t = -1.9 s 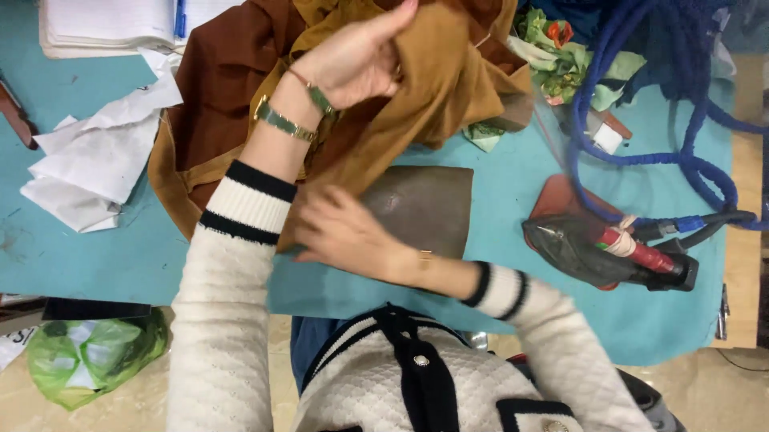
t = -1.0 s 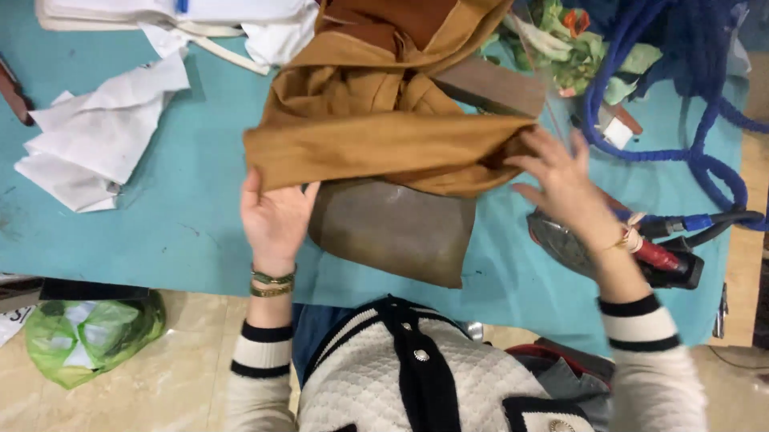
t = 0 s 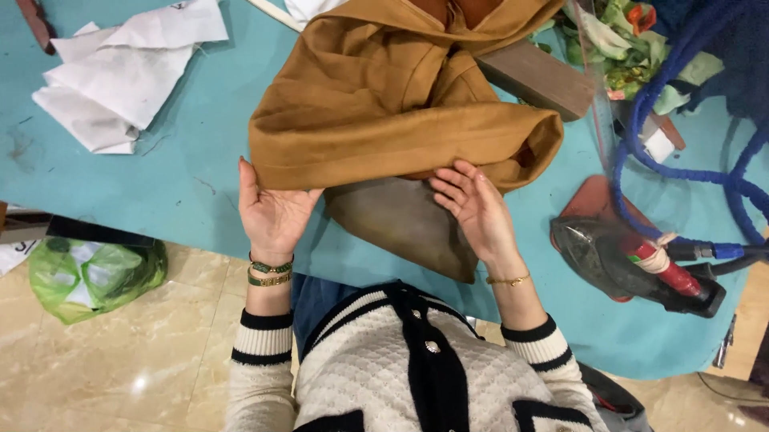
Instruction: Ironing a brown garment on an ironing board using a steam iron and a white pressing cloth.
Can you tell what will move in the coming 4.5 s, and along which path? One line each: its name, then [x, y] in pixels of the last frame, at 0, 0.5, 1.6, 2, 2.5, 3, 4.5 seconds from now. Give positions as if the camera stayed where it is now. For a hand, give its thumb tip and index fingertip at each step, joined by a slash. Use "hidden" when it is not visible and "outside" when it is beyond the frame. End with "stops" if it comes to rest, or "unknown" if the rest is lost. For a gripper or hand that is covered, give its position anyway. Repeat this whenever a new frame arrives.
left hand: [241, 157]/[268, 137] [228, 162]/[258, 140] [225, 161]/[247, 136] [222, 154]/[242, 129] [218, 152]/[241, 128] [218, 154]/[240, 130] [208, 158]/[254, 125]
right hand: [480, 173]/[454, 166] [462, 193]/[457, 176] [549, 143]/[533, 131] [565, 150]/[548, 136] [578, 150]/[553, 132] [584, 153]/[558, 133] [598, 154]/[566, 130]

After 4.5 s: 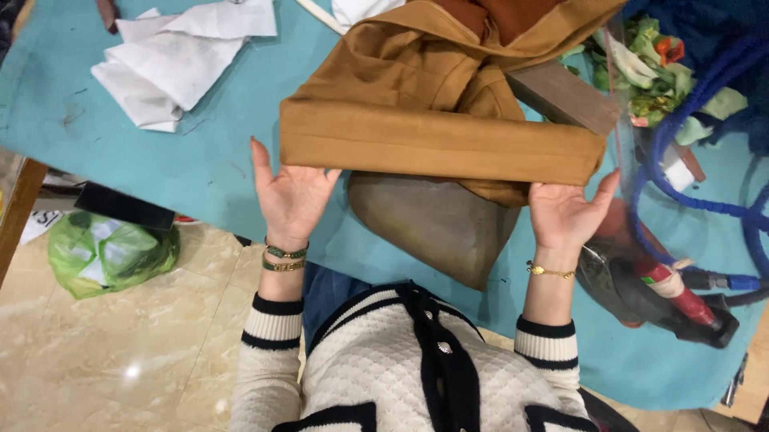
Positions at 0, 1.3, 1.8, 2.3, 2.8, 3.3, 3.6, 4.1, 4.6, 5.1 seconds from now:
brown garment with rust lining: [433, 102] [405, 137] [430, 90] [444, 27] [463, 89] [497, 9] [466, 92] [448, 118] [442, 120] [450, 114]
steam iron with red handle: [651, 292] [651, 292] [651, 292] [651, 292] [651, 292] [651, 292] [651, 292] [651, 292] [646, 285] [594, 256]
left hand: [252, 137]/[298, 111] [245, 125]/[234, 126] outside outside [413, 177]/[419, 146] outside [338, 127]/[361, 115] [335, 203]/[351, 180] [502, 239]/[515, 194] [383, 221]/[378, 180]
right hand: [620, 171]/[589, 146] [473, 156]/[471, 157] [574, 93]/[575, 84] outside [590, 184]/[596, 178] [681, 105]/[715, 78] [605, 197]/[611, 183] [598, 245]/[634, 221] [630, 279]/[657, 274] [578, 258]/[598, 217]

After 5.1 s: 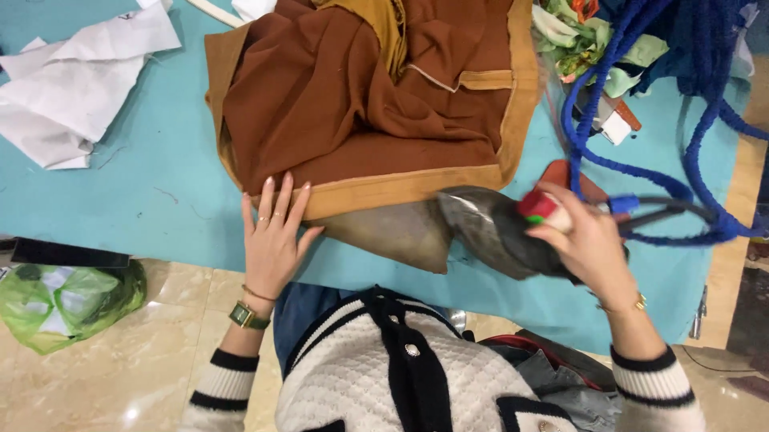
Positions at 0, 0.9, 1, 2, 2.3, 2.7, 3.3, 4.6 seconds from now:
brown garment with rust lining: [373, 106] [362, 102] [362, 102] [362, 102] [367, 102] [375, 99] [385, 101] [348, 122]
steam iron with red handle: [529, 230] [473, 191] [491, 193] [409, 197] [496, 199] [586, 238] [604, 245] [604, 245]
left hand: [329, 227]/[314, 186] [275, 234]/[251, 206] [272, 235]/[248, 208] [263, 225]/[242, 201] [330, 222]/[307, 191] [366, 222]/[355, 187] [422, 243]/[427, 223] [200, 240]/[276, 190]
right hand: [525, 231]/[538, 186] [459, 199]/[483, 171] [479, 198]/[503, 172] [381, 215]/[406, 181] [485, 207]/[508, 180] [589, 219]/[596, 219] [501, 193]/[506, 167] [457, 126]/[417, 123]

